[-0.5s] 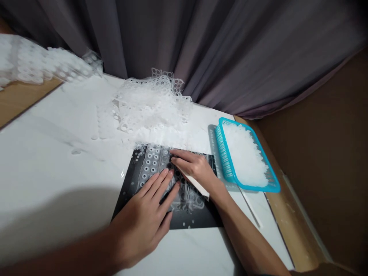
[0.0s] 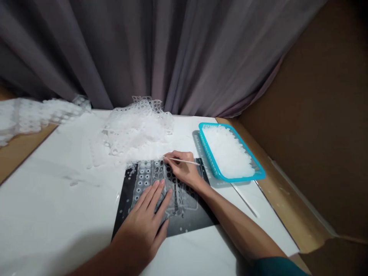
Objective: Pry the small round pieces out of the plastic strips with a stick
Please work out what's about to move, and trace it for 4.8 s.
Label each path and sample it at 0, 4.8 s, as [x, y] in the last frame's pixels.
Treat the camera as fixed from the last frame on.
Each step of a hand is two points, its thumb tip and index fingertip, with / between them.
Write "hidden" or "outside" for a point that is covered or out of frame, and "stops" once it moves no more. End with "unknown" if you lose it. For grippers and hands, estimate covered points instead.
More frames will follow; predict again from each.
white paper-wrapped stick: [182, 161] [102, 118]
left hand: [164, 216]/[174, 192] [133, 240]/[126, 257]
right hand: [165, 158]/[163, 160] [31, 108]/[76, 118]

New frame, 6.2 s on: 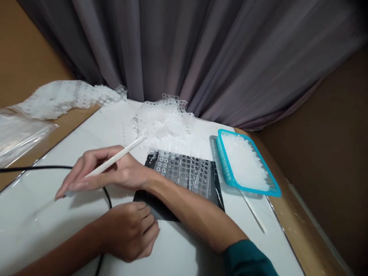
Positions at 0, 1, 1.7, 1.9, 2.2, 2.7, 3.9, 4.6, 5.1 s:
white paper-wrapped stick: hidden [137, 104] [275, 156] [263, 153] [257, 157] [197, 165] [190, 181] [199, 150] [256, 150]
black cable: hidden [128, 122] [126, 131] stops
left hand: [155, 231]/[150, 232] [195, 236]/[184, 241] [181, 214]/[194, 203] [183, 216]/[193, 203] [185, 216]/[192, 198] [185, 209]/[191, 181] [185, 208]/[188, 184] [180, 204]/[190, 184] [178, 183]/[186, 165]

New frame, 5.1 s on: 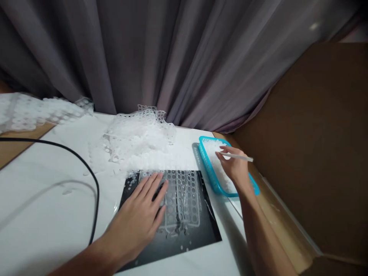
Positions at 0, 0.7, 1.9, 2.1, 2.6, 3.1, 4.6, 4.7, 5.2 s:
white paper-wrapped stick: [236, 156] [185, 174] [236, 157] [242, 152] [180, 177] [179, 177] [183, 171] [184, 173] [181, 185]
right hand: [216, 151]/[219, 154] [166, 176]/[168, 177] [208, 148]/[210, 152] [216, 147]/[220, 152] [161, 176]/[160, 180] [161, 176]/[159, 180] [165, 171]/[165, 172] [165, 171]/[166, 174] [167, 173]/[163, 174]

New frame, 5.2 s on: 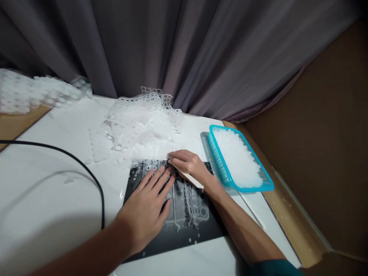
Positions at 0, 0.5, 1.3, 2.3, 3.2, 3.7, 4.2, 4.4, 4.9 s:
white paper-wrapped stick: [188, 176] [200, 147] [197, 153] [186, 158] [186, 168] [183, 159] [229, 154] [250, 152] [190, 159]
right hand: [173, 163]/[169, 164] [180, 144]/[181, 149] [175, 151]/[175, 154] [165, 160]/[166, 164] [167, 163]/[165, 167] [167, 153]/[163, 156] unknown

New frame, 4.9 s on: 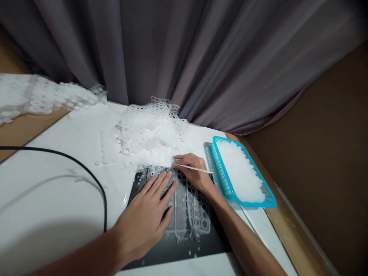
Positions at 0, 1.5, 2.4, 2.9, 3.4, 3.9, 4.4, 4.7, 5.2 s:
white paper-wrapped stick: [193, 168] [201, 163] [190, 174] [223, 154] [271, 151] [193, 174] [190, 169] [188, 170] [180, 182]
left hand: [174, 207]/[180, 182] [174, 207]/[183, 182] [173, 207]/[181, 183] [173, 208]/[181, 183] [172, 207]/[181, 183] [171, 206]/[178, 182] [173, 210]/[178, 184] [166, 191]/[174, 173] [167, 189]/[174, 172]
right hand: [175, 164]/[173, 165] [181, 158]/[181, 160] [175, 165]/[173, 168] [201, 147]/[200, 153] [231, 146]/[231, 145] [175, 164]/[173, 167] [171, 165]/[173, 169] [171, 166]/[170, 169] [170, 166]/[166, 168]

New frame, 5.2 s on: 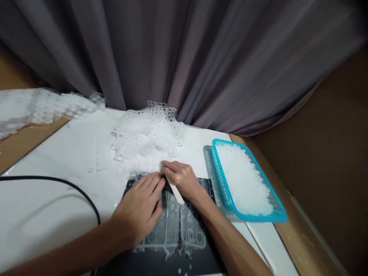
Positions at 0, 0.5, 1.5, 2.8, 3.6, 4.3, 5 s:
white paper-wrapped stick: [175, 189] [202, 157] [185, 170] [187, 169] [239, 152] [181, 166] [186, 163]
right hand: [165, 172]/[161, 174] [179, 151]/[178, 153] [168, 166]/[166, 167] [170, 161]/[166, 164] [214, 147]/[214, 151] [162, 166]/[161, 169] [164, 163]/[163, 165]

